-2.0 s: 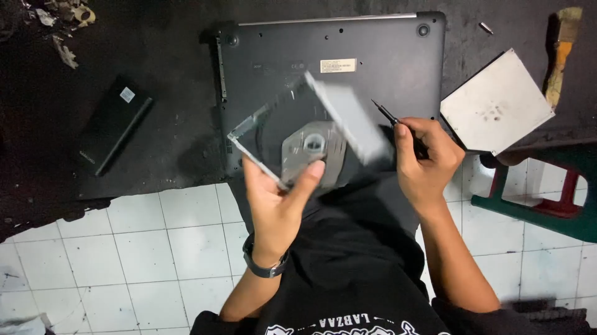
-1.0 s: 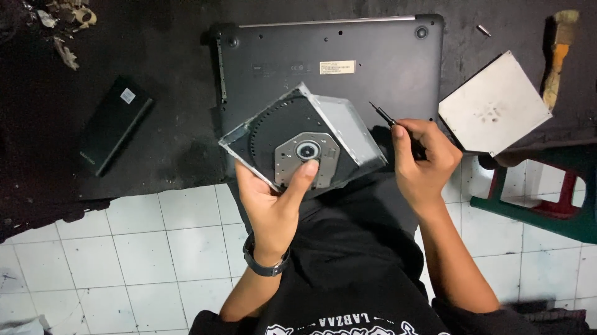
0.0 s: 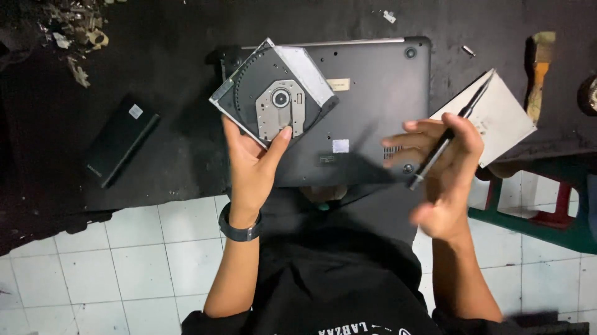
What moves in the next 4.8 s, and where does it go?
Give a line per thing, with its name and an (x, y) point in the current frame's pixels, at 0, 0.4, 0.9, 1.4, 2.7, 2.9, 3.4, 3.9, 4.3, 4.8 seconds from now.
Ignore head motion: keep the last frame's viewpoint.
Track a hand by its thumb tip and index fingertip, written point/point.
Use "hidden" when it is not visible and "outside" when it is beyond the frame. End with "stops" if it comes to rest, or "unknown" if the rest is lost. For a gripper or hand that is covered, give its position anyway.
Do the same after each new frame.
black precision screwdriver: (449, 135) (381, 107) (364, 83) (348, 92) (318, 111) (318, 109) (316, 117) (317, 116) (325, 115) (324, 107)
left hand: (286, 129)/(243, 89) (290, 123)/(251, 91) (289, 121)/(248, 88) (292, 122)/(252, 91) (289, 123)/(252, 97) stops
right hand: (418, 224)/(446, 120) (360, 107)/(344, 97) (350, 87)/(414, 55) (334, 100)/(374, 75) (318, 114)/(344, 110) (310, 120)/(345, 109) (320, 115)/(340, 121) (317, 113)/(338, 117) (327, 113)/(350, 116) (314, 103)/(346, 103)

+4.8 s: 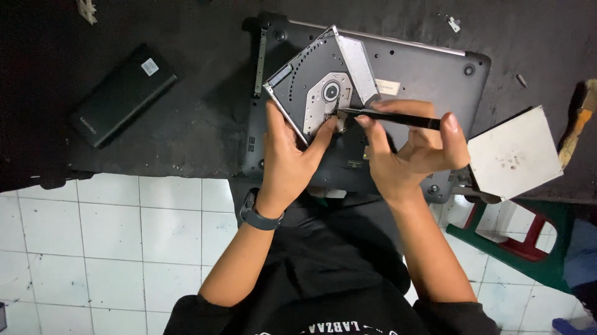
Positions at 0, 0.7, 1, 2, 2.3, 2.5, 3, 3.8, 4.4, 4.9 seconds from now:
open laptop optical disc drive: (321, 88) (321, 88) (320, 88) (323, 89) (322, 89) (323, 89) (322, 90) (325, 91) (318, 110) (310, 99)
black precision screwdriver: (392, 117) (389, 123) (394, 120) (390, 129) (394, 124) (390, 129) (387, 131) (414, 117) (465, 108) (479, 111)
left hand: (333, 123)/(296, 83) (334, 123)/(294, 82) (332, 123)/(292, 80) (335, 124)/(293, 81) (332, 124)/(295, 83) (334, 125)/(297, 85) (331, 126)/(289, 82) (332, 125)/(294, 81) (331, 139)/(294, 101) (323, 142)/(284, 88)
right hand: (369, 107)/(439, 125) (378, 122)/(434, 133) (382, 122)/(445, 129) (368, 116)/(436, 145) (371, 117)/(439, 136) (379, 120)/(433, 145) (380, 122)/(433, 148) (395, 106)/(465, 118) (478, 101)/(547, 103) (491, 106)/(566, 112)

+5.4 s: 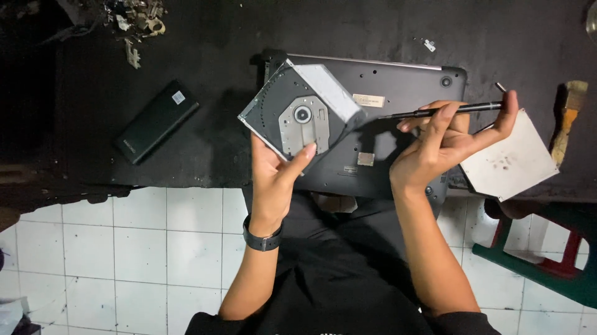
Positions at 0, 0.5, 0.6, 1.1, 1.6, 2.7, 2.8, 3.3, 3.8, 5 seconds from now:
open laptop optical disc drive: (300, 115) (307, 119) (309, 130) (306, 128) (301, 135) (330, 142) (332, 142) (334, 147) (329, 151) (326, 144)
black precision screwdriver: (442, 112) (436, 110) (436, 109) (438, 109) (445, 113) (469, 128) stops
small wooden-handled paintbrush: (567, 122) (567, 122) (567, 122) (567, 122) (567, 122) (567, 122) (567, 122) (569, 123) (588, 121) (526, 124)
left hand: (310, 148)/(272, 105) (317, 149)/(281, 105) (314, 144)/(281, 111) (308, 139)/(273, 110) (303, 150)/(276, 117) (331, 175)/(299, 119) (332, 174)/(300, 119) (337, 171)/(308, 124) (331, 165)/(306, 126) (329, 171)/(298, 123)
right hand: (453, 105)/(512, 98) (447, 102)/(503, 94) (446, 102)/(503, 94) (449, 102)/(506, 92) (447, 107)/(508, 99) (514, 127)/(546, 104) (555, 126)/(580, 111) (555, 136)/(574, 147) (589, 129)/(584, 133) (559, 142)/(546, 136)

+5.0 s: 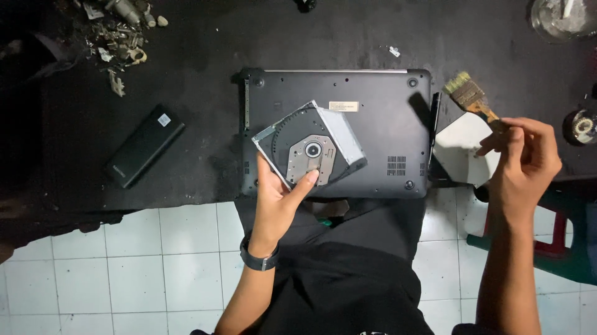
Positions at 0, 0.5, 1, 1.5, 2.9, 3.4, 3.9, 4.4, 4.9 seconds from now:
open laptop optical disc drive: (308, 149) (310, 148) (307, 142) (311, 146) (306, 141) (322, 161) (337, 167) (312, 135) (317, 142)
small wooden-handled paintbrush: (487, 114) (480, 116) (476, 119) (474, 119) (462, 120) (447, 126) (448, 127) (467, 142) (373, 159)
left hand: (313, 174)/(280, 132) (315, 174)/(277, 130) (314, 172)/(279, 131) (315, 172)/(285, 133) (310, 168)/(285, 139) (317, 200)/(291, 152) (322, 214)/(300, 159) (296, 135)/(293, 109) (297, 136)/(282, 121)
right hand: (516, 127)/(506, 123) (510, 127)/(497, 127) (505, 129)/(492, 130) (502, 129)/(490, 129) (491, 130)/(481, 129) (476, 133)/(465, 133) (477, 134)/(467, 134) (484, 152)/(482, 146) (404, 157)/(388, 150)

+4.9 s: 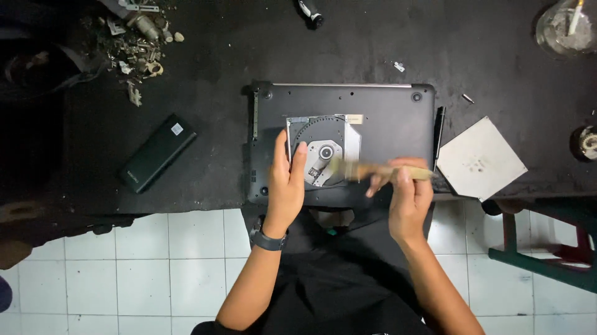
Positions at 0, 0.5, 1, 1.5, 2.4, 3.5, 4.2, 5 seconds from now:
small wooden-handled paintbrush: (377, 171) (375, 159) (370, 170) (371, 174) (369, 174) (372, 159) (369, 166) (369, 174)
right hand: (407, 169)/(392, 162) (396, 168)/(382, 157) (393, 169)/(378, 164) (400, 167)/(381, 166) (398, 169)/(380, 166) (396, 169)/(384, 157) (391, 169)/(376, 162) (397, 171)/(384, 168)

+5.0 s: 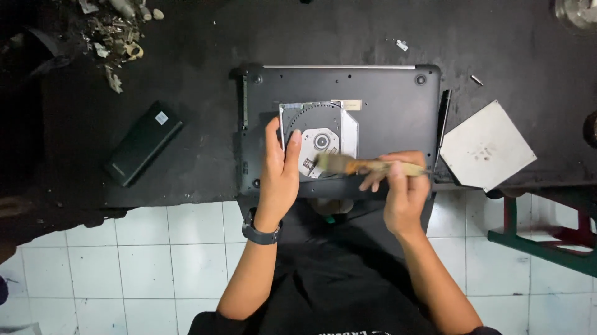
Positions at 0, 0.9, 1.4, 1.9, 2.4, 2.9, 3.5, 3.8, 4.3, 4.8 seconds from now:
small wooden-handled paintbrush: (368, 166) (370, 157) (367, 160) (355, 168) (368, 133) (354, 122) (336, 128) (388, 164) (374, 182) (359, 183)
left hand: (297, 134)/(282, 117) (293, 135)/(283, 117) (296, 136)/(283, 117) (294, 137)/(282, 119) (294, 141)/(294, 120) (286, 136)/(285, 105) (286, 140)/(286, 111) (282, 140)/(283, 113) (283, 137)/(283, 110) (282, 140)/(287, 114)
right hand: (397, 163)/(384, 159) (394, 164)/(384, 153) (400, 169)/(387, 157) (370, 178)/(364, 167) (399, 145)/(386, 132) (376, 135)/(366, 121) (358, 135)/(345, 124) (406, 166)/(394, 171) (395, 188)/(382, 180) (387, 188)/(373, 181)

